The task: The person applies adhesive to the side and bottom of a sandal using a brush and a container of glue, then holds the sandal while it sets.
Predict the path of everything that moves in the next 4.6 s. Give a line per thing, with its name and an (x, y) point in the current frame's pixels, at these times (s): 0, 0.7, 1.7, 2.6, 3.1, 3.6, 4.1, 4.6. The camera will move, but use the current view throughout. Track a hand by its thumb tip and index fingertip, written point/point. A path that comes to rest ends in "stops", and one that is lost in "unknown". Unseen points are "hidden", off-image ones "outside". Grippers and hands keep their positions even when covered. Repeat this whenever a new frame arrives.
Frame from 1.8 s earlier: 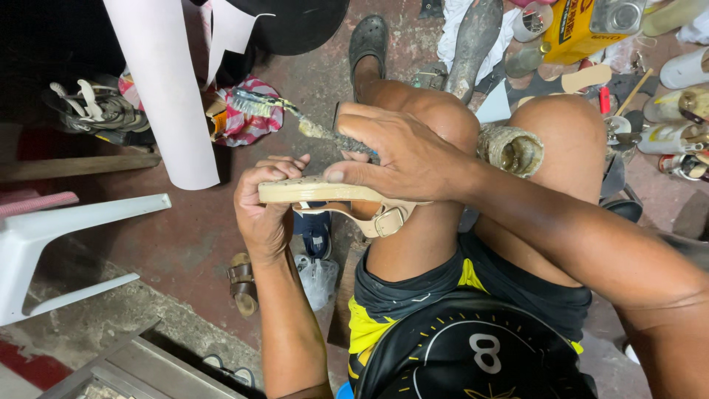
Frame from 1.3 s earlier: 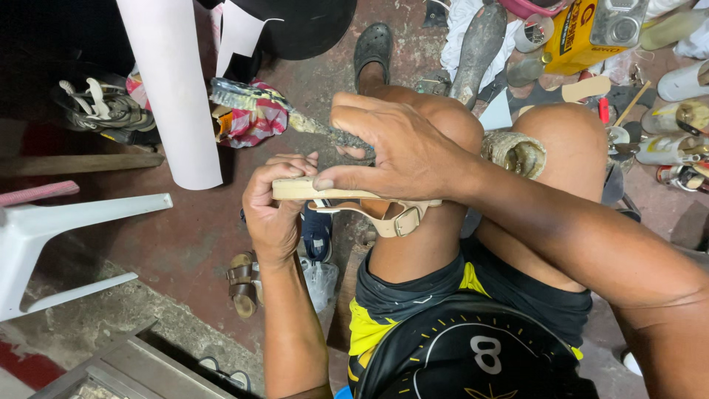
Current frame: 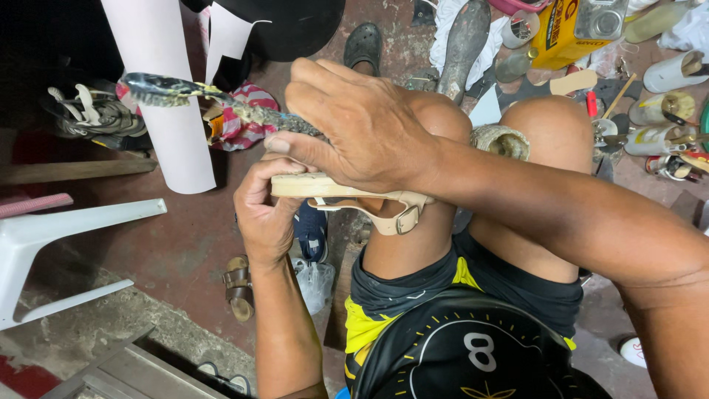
beige thong sandal: (352, 193) (348, 196) (356, 221) (318, 221) (328, 235) (378, 226) (307, 149) (330, 159)
glue-crusted toothbrush: (241, 110) (357, 39) (447, 179) (365, 146) (342, 136) (345, 67) (403, 77) (423, 112)
left hand: (305, 186)/(297, 169) (291, 196)/(282, 180) (335, 264)/(305, 254) (314, 223)/(269, 200) (307, 207)/(250, 185) (345, 224)/(313, 175) (342, 220)/(348, 189) (354, 220)/(357, 212)
right hand: (274, 144)/(315, 122) (365, 83)/(379, 89) (438, 217)/(447, 241) (364, 196)/(397, 200) (349, 181)/(386, 198) (348, 68)/(382, 114) (406, 65)/(405, 114) (420, 142)/(408, 163)

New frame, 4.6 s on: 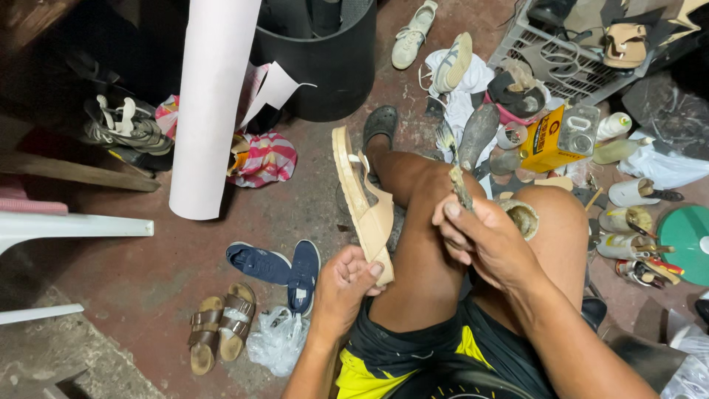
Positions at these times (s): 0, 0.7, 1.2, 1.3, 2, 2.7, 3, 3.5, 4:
beige thong sandal: (364, 208) (372, 224) (342, 217) (325, 216) (323, 258) (361, 223) (367, 268) (347, 247) (349, 244)
glue-crusted toothbrush: (458, 183) (471, 199) (461, 201) (453, 210) (438, 189) (445, 174) (415, 236) (577, 227) hidden
left hand: (378, 265)/(379, 260) (393, 279)/(381, 244) (389, 270)/(383, 254) (377, 257)/(388, 245) (404, 279)/(388, 238) (353, 287)/(332, 270) (363, 272)/(358, 237) (343, 250)/(330, 230) (342, 251)/(333, 230)
right hand: (453, 205)/(438, 222) (480, 227)/(450, 225) (449, 237)/(441, 236) (439, 239)/(433, 241) (419, 221)/(402, 214) (403, 234)/(424, 194) (381, 276)/(405, 237) (589, 246)/(600, 232) (526, 269)/(530, 272)

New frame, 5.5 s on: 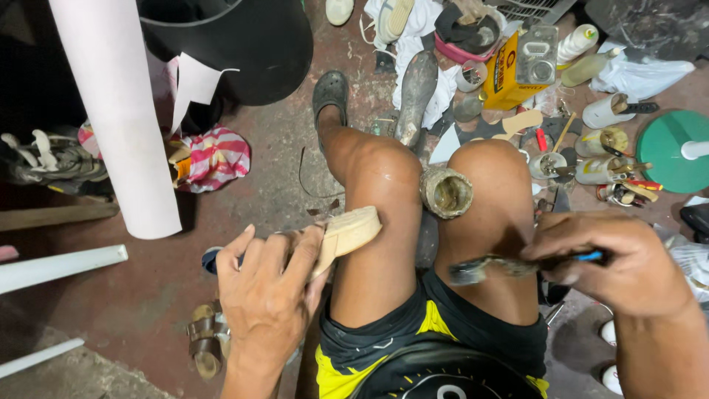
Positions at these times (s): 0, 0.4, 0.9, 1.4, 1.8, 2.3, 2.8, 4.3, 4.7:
glue-crusted toothbrush: (526, 265) (441, 239) (436, 239) (457, 245) (457, 243) (445, 245) (434, 249) (427, 249) (422, 254)
left hand: (326, 268)/(318, 229) (344, 269)/(344, 228) (341, 266)/(343, 225) (337, 265)/(340, 227) (342, 261)/(344, 227) (345, 264)/(354, 231) (348, 264)/(355, 231) (347, 269)/(345, 229) (345, 269)/(345, 228)
right hand: (554, 268)/(536, 252) (468, 255)/(457, 234) (464, 252)/(453, 233) (500, 255)/(483, 244) (493, 250)/(475, 241) (473, 256)/(465, 243) (462, 258)/(451, 243) (460, 260)/(440, 244) (452, 260)/(434, 248)

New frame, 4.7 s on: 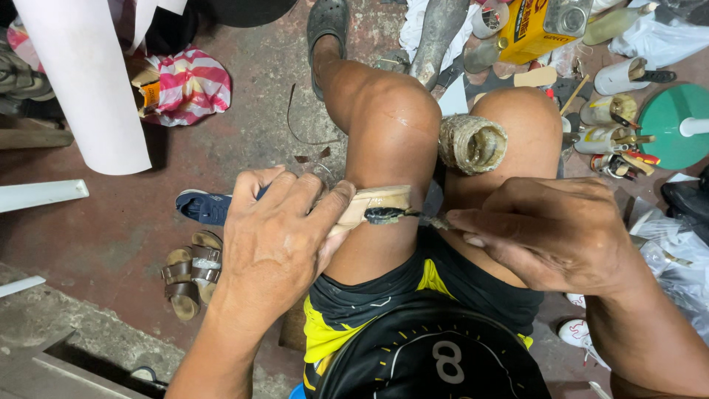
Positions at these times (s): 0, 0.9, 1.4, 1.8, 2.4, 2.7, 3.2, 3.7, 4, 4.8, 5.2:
beige thong sandal: (349, 209) (335, 214) (330, 213) (316, 214) (322, 221) (316, 224) (309, 222) (313, 228) (312, 231) (318, 256) (329, 272)
glue-crusted toothbrush: (438, 222) (451, 215) (424, 219) (435, 217) (419, 225) (432, 226) (430, 230) (384, 222) (387, 234) (512, 147) (562, 153)
left hand: (344, 234)/(348, 187) (334, 225)/(327, 190) (324, 233)/(321, 191) (311, 231)/(305, 191) (318, 233)/(313, 195) (314, 234)/(307, 196) (306, 232)/(290, 197) (302, 231)/(292, 201) (286, 227)/(284, 193) (297, 233)/(307, 201) (314, 235)/(337, 215)
right hand: (472, 231)/(454, 215) (485, 229)/(475, 206) (455, 240)/(444, 213) (457, 229)/(455, 209) (447, 246)/(441, 223) (459, 245)/(452, 221) (454, 249)/(449, 227) (417, 242)/(411, 222) (416, 252)/(411, 232) (520, 160)/(537, 160) (573, 158)/(551, 140)

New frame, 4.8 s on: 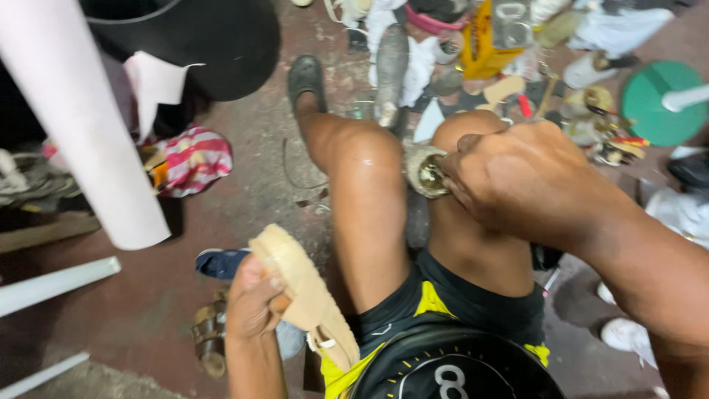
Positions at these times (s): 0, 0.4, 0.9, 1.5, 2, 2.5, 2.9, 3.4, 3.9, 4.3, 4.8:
beige thong sandal: (304, 297) (314, 311) (324, 303) (325, 302) (324, 304) (330, 308) (331, 307) (330, 305) (326, 298) stops
glue-crusted toothbrush: (448, 172) (502, 168) (443, 226) (385, 231) (404, 219) (393, 228) (381, 246) (387, 247) (377, 245) (381, 239) (372, 240)
left hand: (280, 279)/(289, 247) (294, 279)/(317, 255) (314, 262)/(345, 249) (318, 262)/(347, 247) (321, 264)/(350, 251) (330, 272)/(356, 255) (332, 271)/(356, 258) (330, 268)/(356, 255) (327, 257)/(353, 246) stops
right hand: (456, 183)/(472, 180) (512, 170)/(489, 158) (475, 228)/(446, 211) (417, 233)/(386, 219) (450, 212)/(418, 200) (436, 222)/(401, 217) (422, 239)/(388, 235) (430, 239)/(389, 231) (414, 245)/(381, 232) stops

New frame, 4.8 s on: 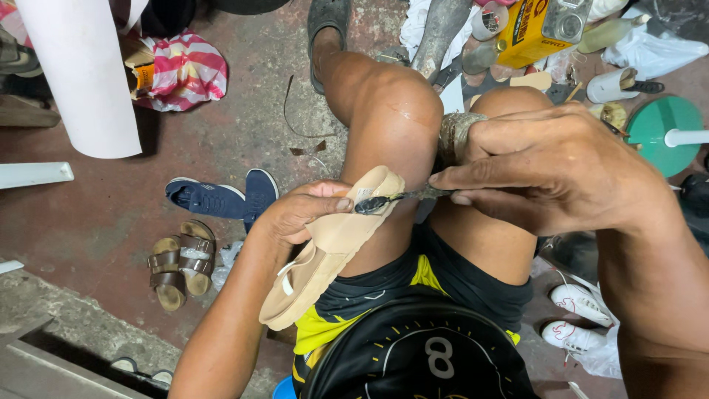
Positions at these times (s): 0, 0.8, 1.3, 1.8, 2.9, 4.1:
beige thong sandal: (331, 247) (330, 247) (327, 248) (321, 252) (288, 219) (292, 194)
glue-crusted toothbrush: (430, 193) (445, 189) (440, 184) (453, 179) (408, 246) (394, 221)
left hand: (344, 204)/(367, 203) (341, 206)/(366, 206) (341, 210)/(364, 207) (333, 215)/(356, 211) (281, 217)/(270, 181) (286, 211)/(270, 174)
right hand: (471, 204)/(446, 180) (497, 200)/(457, 177) (498, 192)/(455, 175) (499, 190)/(465, 164) (428, 264)/(429, 238) (419, 241)/(408, 220)

